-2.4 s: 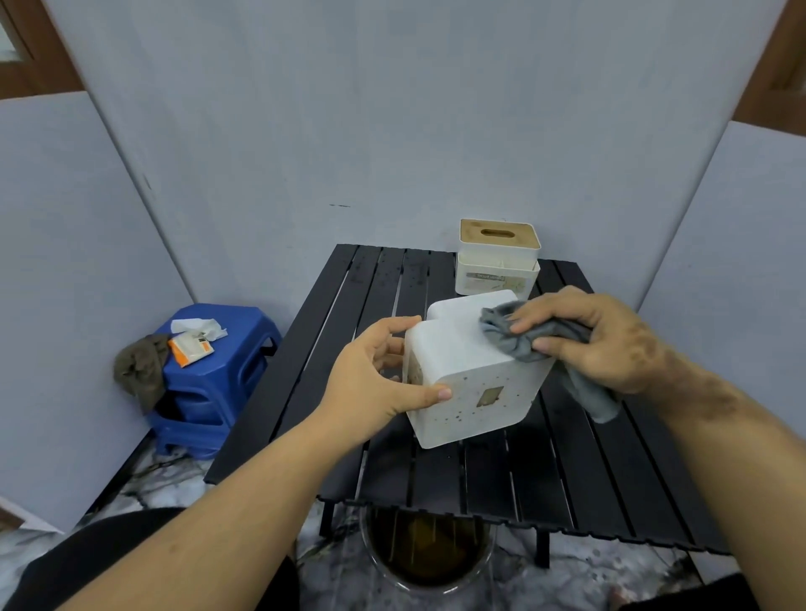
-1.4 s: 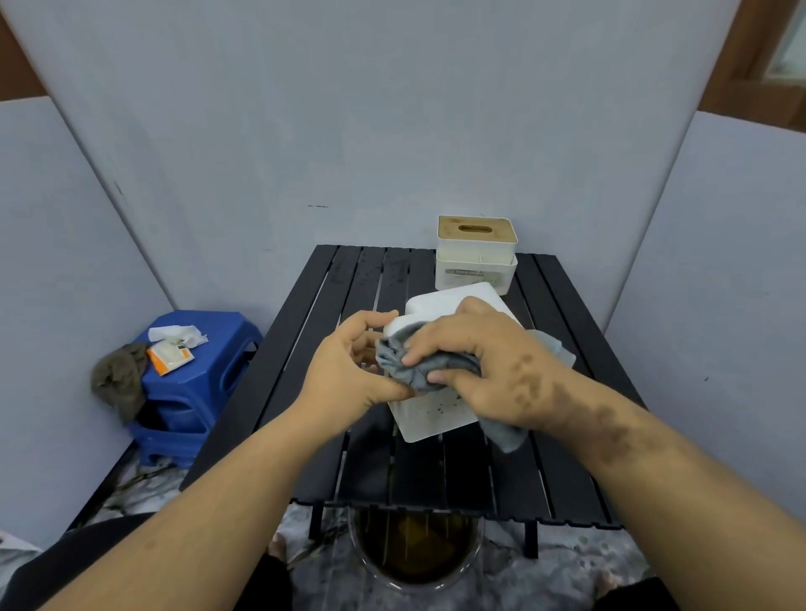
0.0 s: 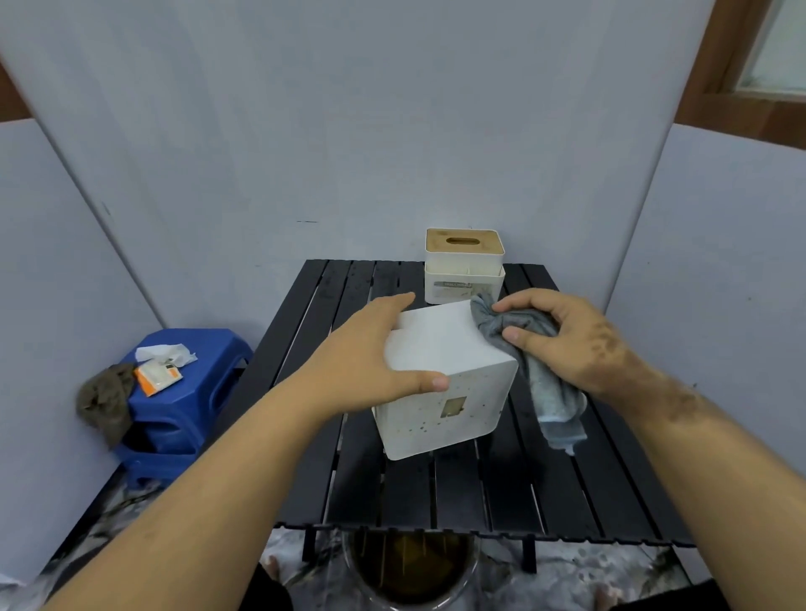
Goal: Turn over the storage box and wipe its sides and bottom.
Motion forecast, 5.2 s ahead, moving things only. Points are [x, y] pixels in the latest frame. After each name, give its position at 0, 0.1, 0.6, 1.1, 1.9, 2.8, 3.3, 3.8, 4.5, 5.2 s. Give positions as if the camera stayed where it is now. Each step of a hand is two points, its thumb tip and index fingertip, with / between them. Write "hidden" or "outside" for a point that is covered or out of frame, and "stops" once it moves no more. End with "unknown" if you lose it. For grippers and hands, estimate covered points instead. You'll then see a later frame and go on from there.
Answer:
white storage box with wooden lid: [446, 378] [446, 378] [445, 375] [426, 377] [428, 386] [429, 390] [432, 391] [429, 390] [435, 391] [439, 388]
gray cleaning cloth: [535, 359] [541, 359] [577, 370] [496, 355] [431, 364] [397, 361] [407, 334] [402, 341] [439, 326] [509, 333]
left hand: [446, 383]/[418, 294] [469, 377]/[447, 314] [481, 375]/[458, 313] [415, 394]/[406, 305] [390, 427]/[368, 350] [399, 430]/[380, 351] [398, 435]/[373, 356] [398, 436]/[370, 342] stops
right hand: [504, 332]/[494, 309] [508, 332]/[499, 308] [540, 341]/[528, 322] [472, 348]/[451, 320] [426, 373]/[396, 359] [377, 366]/[346, 351] [391, 336]/[364, 321] [393, 348]/[364, 330] [431, 332]/[404, 319] [492, 344]/[470, 326]

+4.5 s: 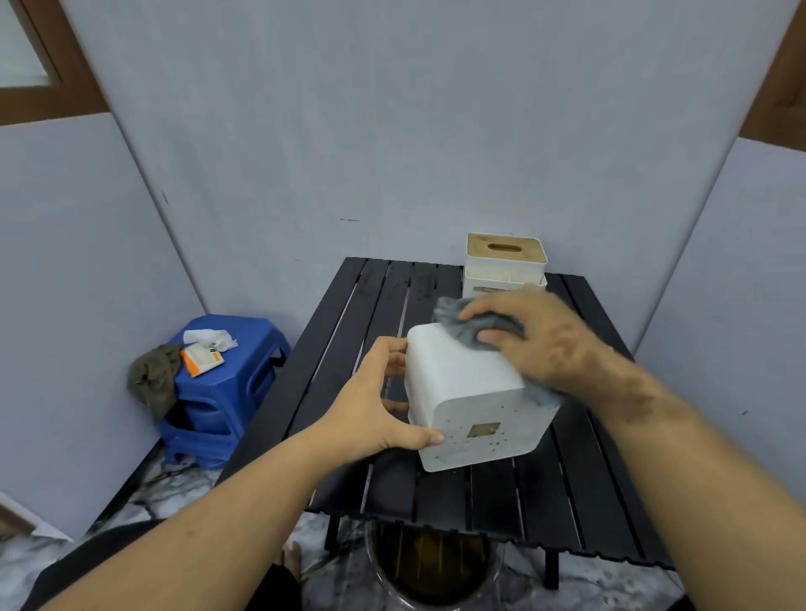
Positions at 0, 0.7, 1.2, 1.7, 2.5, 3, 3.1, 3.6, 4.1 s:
white storage box with wooden lid: [479, 396] [483, 393] [482, 394] [478, 392] [483, 394] [483, 393] [484, 392] [497, 393] [487, 395]
gray cleaning cloth: [489, 331] [561, 344] [515, 371] [457, 395] [523, 327] [547, 329] [581, 365] [653, 387] [678, 395]
left hand: [440, 436]/[419, 348] [442, 435]/[418, 347] [442, 435]/[422, 347] [438, 433]/[420, 353] [443, 433]/[420, 346] [441, 434]/[418, 347] [443, 435]/[418, 347] [520, 395]/[492, 311] [547, 391]/[523, 320]
right hand: [480, 337]/[455, 322] [541, 353]/[522, 333] [508, 389]/[484, 367] [445, 417]/[418, 400] [507, 319]/[490, 304] [531, 323]/[519, 305] [552, 334]/[542, 314] [606, 358]/[599, 338] [626, 363]/[619, 343]

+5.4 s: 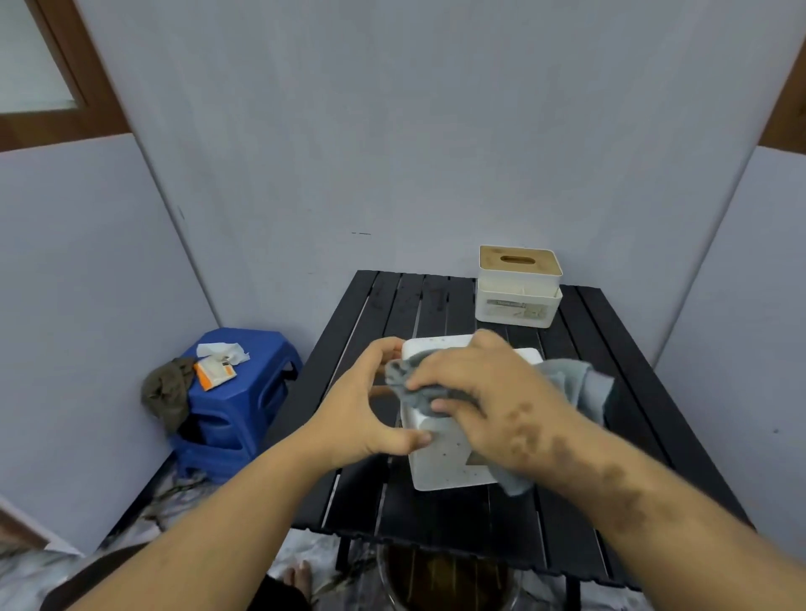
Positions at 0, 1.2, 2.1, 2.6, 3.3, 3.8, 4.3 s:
white storage box with wooden lid: [469, 413] [486, 413] [490, 415] stops
gray cleaning cloth: [441, 392] [520, 341] [516, 337] [500, 338] [499, 357] [527, 386] [626, 412]
left hand: [426, 439]/[416, 355] [450, 444]/[423, 357] [454, 446]/[426, 359] [457, 447]/[427, 360] [465, 450]/[432, 362] [464, 447]/[432, 362] [460, 444]/[429, 357]
right hand: [430, 397]/[400, 378] [510, 344]/[488, 328] [502, 341]/[483, 325] [492, 345]/[470, 325] [491, 368]/[466, 352] [522, 399]/[496, 383] [597, 407]/[581, 370]

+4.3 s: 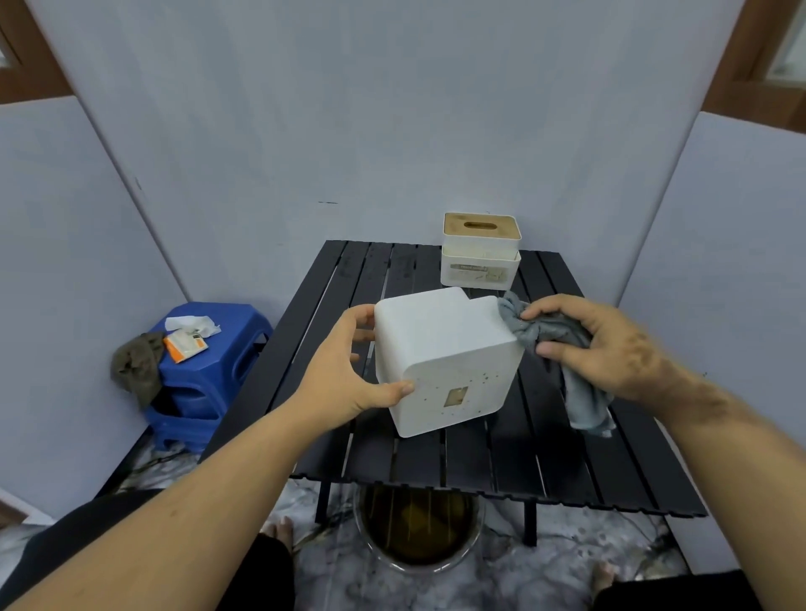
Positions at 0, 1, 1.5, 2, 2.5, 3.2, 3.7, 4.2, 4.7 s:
white storage box with wooden lid: [447, 360] [451, 358] [449, 338] [454, 335] stops
gray cleaning cloth: [560, 353] [544, 347] [530, 326] [462, 296] [475, 288] [450, 325] [444, 370] stops
left hand: [414, 387]/[387, 313] [408, 372]/[398, 295] [403, 333]/[397, 276] [409, 325]/[407, 276] [405, 326]/[400, 276] [402, 326]/[401, 278] [404, 324]/[397, 277] [414, 329]/[410, 277] [414, 324]/[411, 277]
right hand: [537, 351]/[522, 318] [526, 320]/[529, 286] [515, 302]/[516, 269] [454, 302]/[434, 283] [477, 301]/[461, 273] [450, 340]/[421, 315] [449, 390]/[417, 369] [432, 405]/[387, 400] [450, 390]/[413, 378]

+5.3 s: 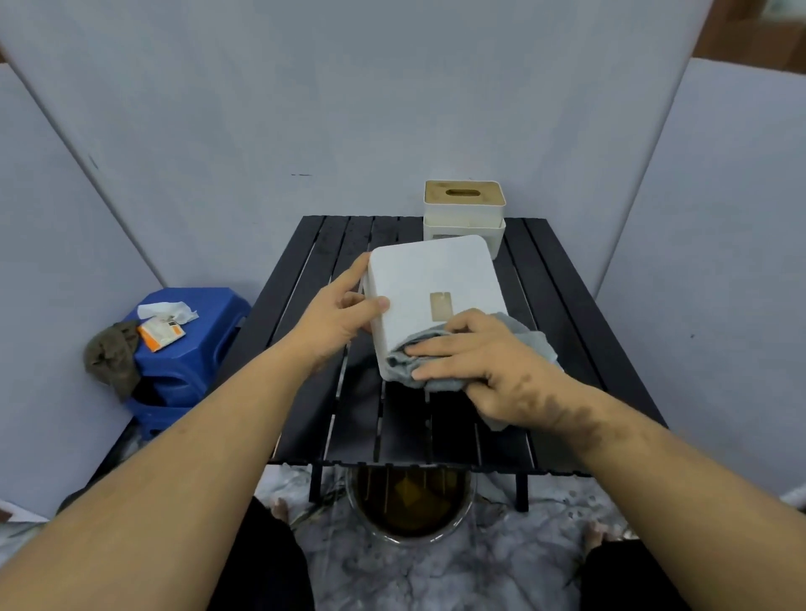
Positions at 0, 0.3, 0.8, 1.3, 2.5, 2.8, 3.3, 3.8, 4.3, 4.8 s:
white storage box with wooden lid: [438, 306] [445, 307] [450, 313] [442, 310] [447, 310] [442, 314] [450, 339] [438, 329] [444, 327] [405, 339]
gray cleaning cloth: [453, 357] [529, 313] [465, 273] [454, 303] [522, 285] [521, 316] [547, 308] [540, 335] [532, 320] [513, 363]
left hand: [388, 299]/[382, 246] [390, 302]/[392, 249] [406, 309]/[401, 284] [395, 304]/[390, 253] [392, 305]/[396, 255] [394, 310]/[386, 252] [397, 348]/[398, 267] [386, 366]/[391, 281] [410, 336]/[396, 250] [346, 380]/[369, 261]
right hand: [451, 377]/[415, 372] [527, 324]/[503, 291] [403, 295]/[374, 277] [469, 317]/[432, 299] [504, 284]/[496, 250] [503, 307]/[505, 273] [523, 292]/[524, 253] [512, 320]/[511, 280] [506, 285]/[504, 255] [488, 349]/[484, 307]

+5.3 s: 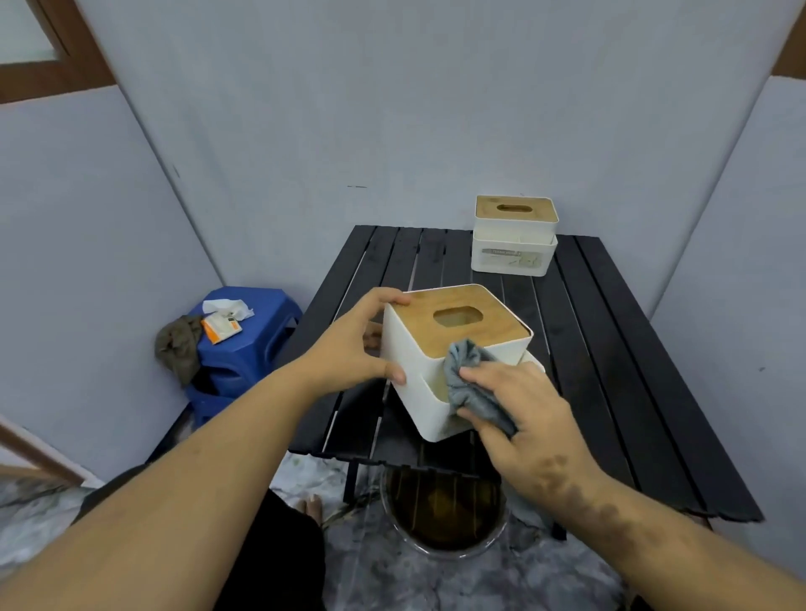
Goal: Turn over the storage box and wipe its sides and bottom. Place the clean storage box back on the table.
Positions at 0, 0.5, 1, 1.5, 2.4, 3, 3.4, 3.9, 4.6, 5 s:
white storage box with wooden lid: [453, 359] [464, 362] [457, 358] [459, 358] [465, 361] [465, 359] [471, 356] [472, 353] [441, 343] [401, 264]
gray cleaning cloth: [481, 393] [563, 351] [551, 368] [570, 357] [482, 344] [487, 339] [552, 329] [565, 343] [508, 351] [454, 273]
left hand: [407, 382]/[413, 304] [428, 404]/[408, 294] [430, 407]/[414, 315] [422, 400]/[418, 313] [436, 409]/[430, 317] [426, 407]/[425, 315] [435, 404]/[431, 313] [440, 397]/[434, 318] [413, 389]/[405, 325] [381, 303]/[369, 248]
right hand: [465, 409]/[465, 371] [536, 344]/[540, 298] [534, 350]/[521, 317] [561, 331]/[538, 308] [485, 358]/[456, 347] [495, 353]/[463, 352] [543, 329]/[519, 318] [554, 315]/[543, 294] [476, 389]/[494, 312] [429, 290]/[445, 227]

